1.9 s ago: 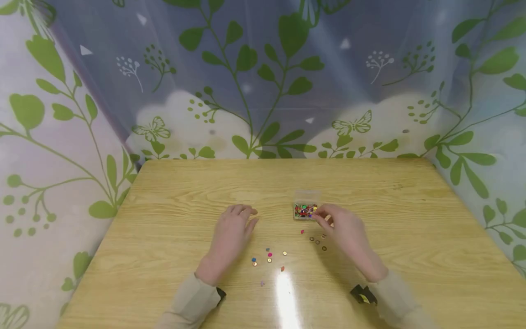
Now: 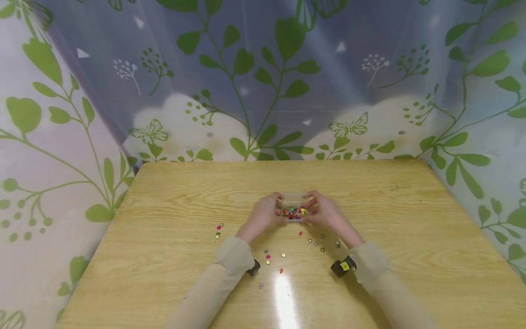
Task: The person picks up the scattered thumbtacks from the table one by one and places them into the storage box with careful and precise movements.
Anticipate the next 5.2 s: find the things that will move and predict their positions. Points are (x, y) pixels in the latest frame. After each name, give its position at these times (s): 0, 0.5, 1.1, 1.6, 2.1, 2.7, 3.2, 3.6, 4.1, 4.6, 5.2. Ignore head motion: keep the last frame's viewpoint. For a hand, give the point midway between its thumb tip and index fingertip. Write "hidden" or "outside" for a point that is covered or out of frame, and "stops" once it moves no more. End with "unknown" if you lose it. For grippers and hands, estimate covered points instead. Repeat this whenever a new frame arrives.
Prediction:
clear plastic thumbtack box: (293, 210) (283, 214) (282, 223) (284, 231) stops
purple thumbtack: hidden hidden hidden (333, 224) (333, 224) (332, 224) (331, 224) (331, 225) (317, 228) (296, 231) (289, 233)
left hand: (285, 208) (274, 212) (273, 221) (276, 230) stops
right hand: (300, 206) (290, 210) (290, 218) (291, 226) (291, 229) (311, 210) (327, 220) (327, 223) (315, 225) (295, 230) (291, 232)

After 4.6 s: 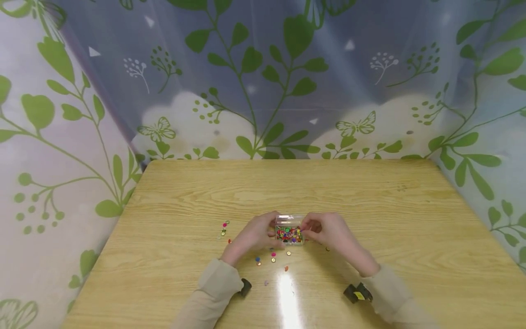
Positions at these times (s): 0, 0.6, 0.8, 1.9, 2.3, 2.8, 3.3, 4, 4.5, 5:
yellow thumbtack: (344, 228) (344, 228) (344, 228) (344, 228) (343, 227) (339, 226) (335, 225) (316, 224) (301, 227) (296, 230)
right hand: (301, 229) (296, 230) (296, 229) (336, 213) (338, 225) (336, 221) (333, 223) (315, 223) (300, 227) (298, 227)

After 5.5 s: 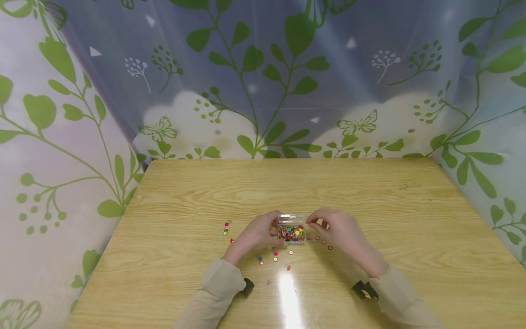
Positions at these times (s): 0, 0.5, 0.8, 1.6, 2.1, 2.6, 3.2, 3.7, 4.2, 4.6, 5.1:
green thumbtack: (346, 244) (346, 244) (344, 242) (337, 240) (319, 236) (298, 231) (296, 230) hidden hidden hidden hidden
dark metallic thumbtack: hidden hidden hidden hidden hidden hidden hidden hidden (344, 239) (342, 239) (335, 232)
right hand: (308, 222) (335, 223) (341, 239) (335, 236) (318, 232) (300, 229) (300, 229) (322, 220) (339, 234) (339, 234) (333, 230)

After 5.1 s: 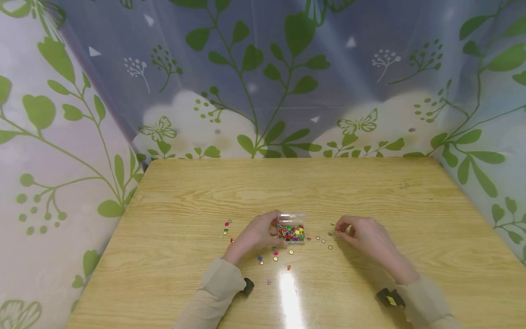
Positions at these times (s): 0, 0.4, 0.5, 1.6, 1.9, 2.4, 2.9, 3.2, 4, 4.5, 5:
dark metallic thumbtack: (335, 231) (320, 229) (316, 228) (301, 226) hidden hidden hidden hidden hidden hidden hidden
greenish brass thumbtack: (332, 224) (332, 224) (332, 224) (332, 224) (332, 224) (332, 224) (334, 226) (334, 221) (311, 224) (295, 229) (295, 227)
right hand: (333, 230) (318, 228) (315, 227) (304, 226) (317, 217) (330, 220) (332, 223) (332, 218) (311, 225) (295, 227) (294, 225)

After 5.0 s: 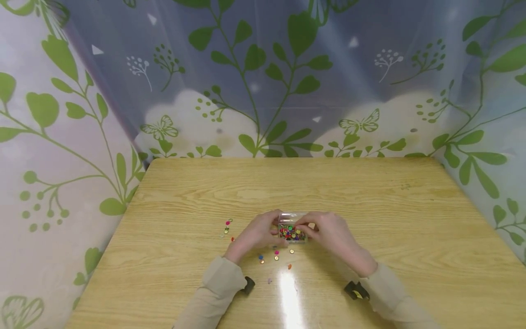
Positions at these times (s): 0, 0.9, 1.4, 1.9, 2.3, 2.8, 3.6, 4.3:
yellow thumbtack: hidden (336, 227) (331, 225) (331, 225) (331, 227) (324, 226) (299, 227) hidden
right hand: (296, 224) (327, 217) (329, 223) (329, 223) (327, 223) (322, 223) (298, 225) (317, 214)

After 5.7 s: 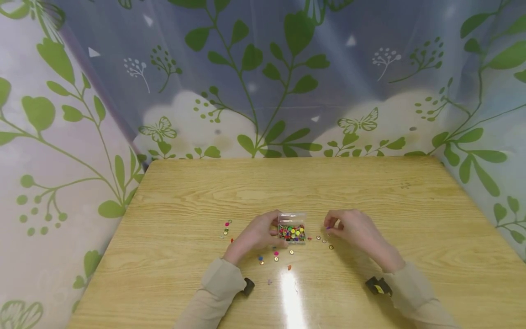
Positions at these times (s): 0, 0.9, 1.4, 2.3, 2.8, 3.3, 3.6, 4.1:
purple metallic thumbtack: (327, 229) (300, 229) hidden hidden hidden hidden hidden hidden
small brass thumbtack: hidden hidden (329, 234) (326, 230) (318, 230) (304, 228) (301, 228) hidden
right hand: (324, 227) (300, 227) (319, 223) (323, 227) (317, 228) (303, 228) stops

